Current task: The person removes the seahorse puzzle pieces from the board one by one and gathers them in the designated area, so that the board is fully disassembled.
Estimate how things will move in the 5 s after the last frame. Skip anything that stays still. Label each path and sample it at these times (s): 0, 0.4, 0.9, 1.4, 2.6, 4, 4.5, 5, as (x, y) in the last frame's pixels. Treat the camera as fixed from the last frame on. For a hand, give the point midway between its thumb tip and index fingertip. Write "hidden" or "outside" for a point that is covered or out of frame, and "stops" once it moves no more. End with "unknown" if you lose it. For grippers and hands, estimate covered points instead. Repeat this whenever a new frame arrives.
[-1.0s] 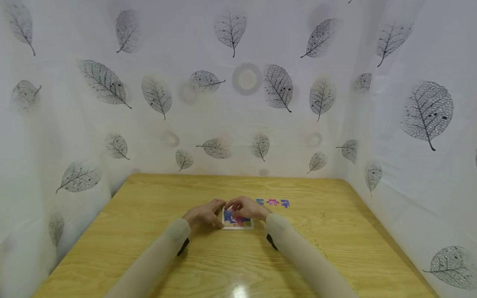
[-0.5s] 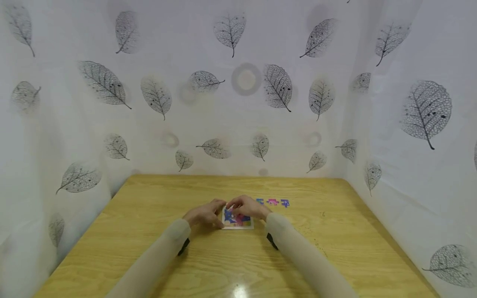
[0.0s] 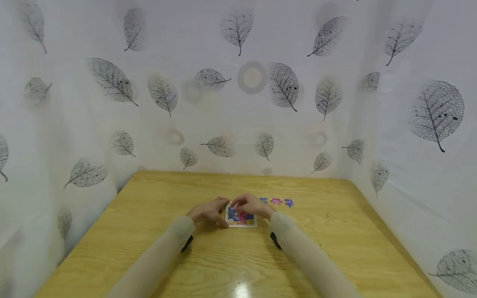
blue puzzle piece with white markings: (233, 214) (234, 211) (243, 207) (248, 206) (263, 208) stops
right hand: (233, 209) (235, 208) (243, 205) (248, 205) (263, 209) (264, 212) stops

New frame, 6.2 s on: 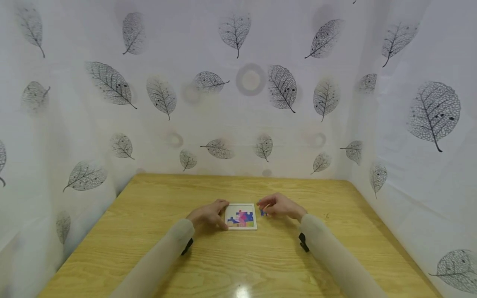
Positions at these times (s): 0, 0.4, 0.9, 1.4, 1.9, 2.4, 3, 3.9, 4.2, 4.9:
pink seahorse body puzzle piece: (241, 215) (241, 215) (241, 215) (241, 215) (242, 216) (242, 216) (240, 214) (242, 211) (250, 207) (261, 207)
right hand: (261, 208) (249, 210) (241, 213) (241, 217) (241, 217) (240, 217) (238, 217) (241, 208) (247, 206) (258, 204)

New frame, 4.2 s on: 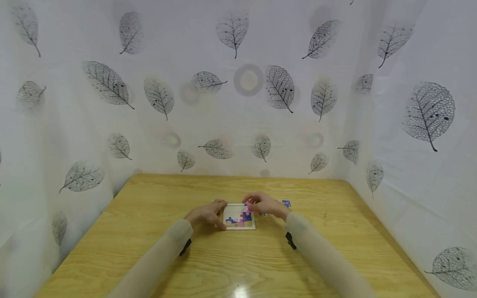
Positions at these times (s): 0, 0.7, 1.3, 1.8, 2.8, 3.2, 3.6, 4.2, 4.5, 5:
pink seahorse body puzzle piece: (248, 207) (259, 207) (267, 207) (274, 208) (275, 213) (275, 212) (275, 212) (276, 213) (276, 213) hidden
right hand: (245, 206) (256, 204) (266, 205) (273, 206) (274, 209) (272, 214) (273, 213) (274, 208) (270, 209) (257, 212)

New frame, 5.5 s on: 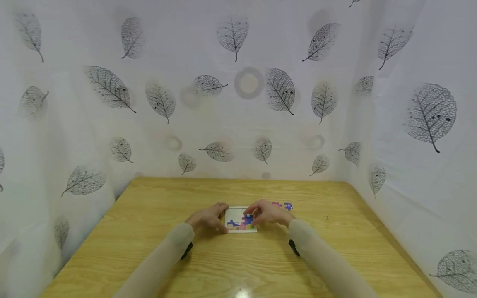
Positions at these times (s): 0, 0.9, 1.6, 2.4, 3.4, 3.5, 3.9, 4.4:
dark blue and purple puzzle piece: (248, 219) (248, 219) (248, 218) (248, 214) (262, 210) (263, 209) (268, 205) (276, 207)
right hand: (247, 220) (244, 223) (244, 223) (245, 215) (260, 208) (263, 207) (269, 204) (277, 206)

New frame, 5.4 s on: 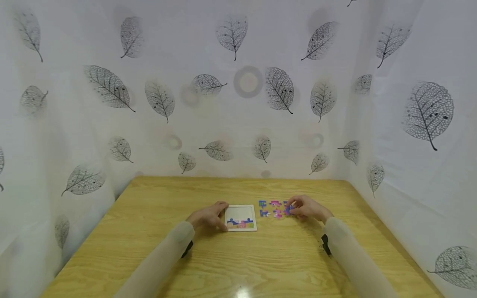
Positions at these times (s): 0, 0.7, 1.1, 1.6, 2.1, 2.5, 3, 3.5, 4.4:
right hand: (288, 210) (289, 212) (289, 214) (288, 215) (288, 211) (279, 209) (259, 214) (237, 215) (232, 222)

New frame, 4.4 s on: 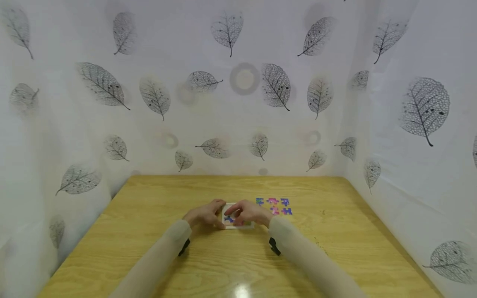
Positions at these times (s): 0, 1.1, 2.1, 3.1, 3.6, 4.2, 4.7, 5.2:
blue and peach puzzle piece: (229, 222) (229, 221) (230, 221) (229, 219) (230, 218) (234, 217) (243, 213) (255, 213)
right hand: (229, 219) (230, 222) (231, 222) (231, 220) (230, 215) (234, 213) (242, 209) (254, 210)

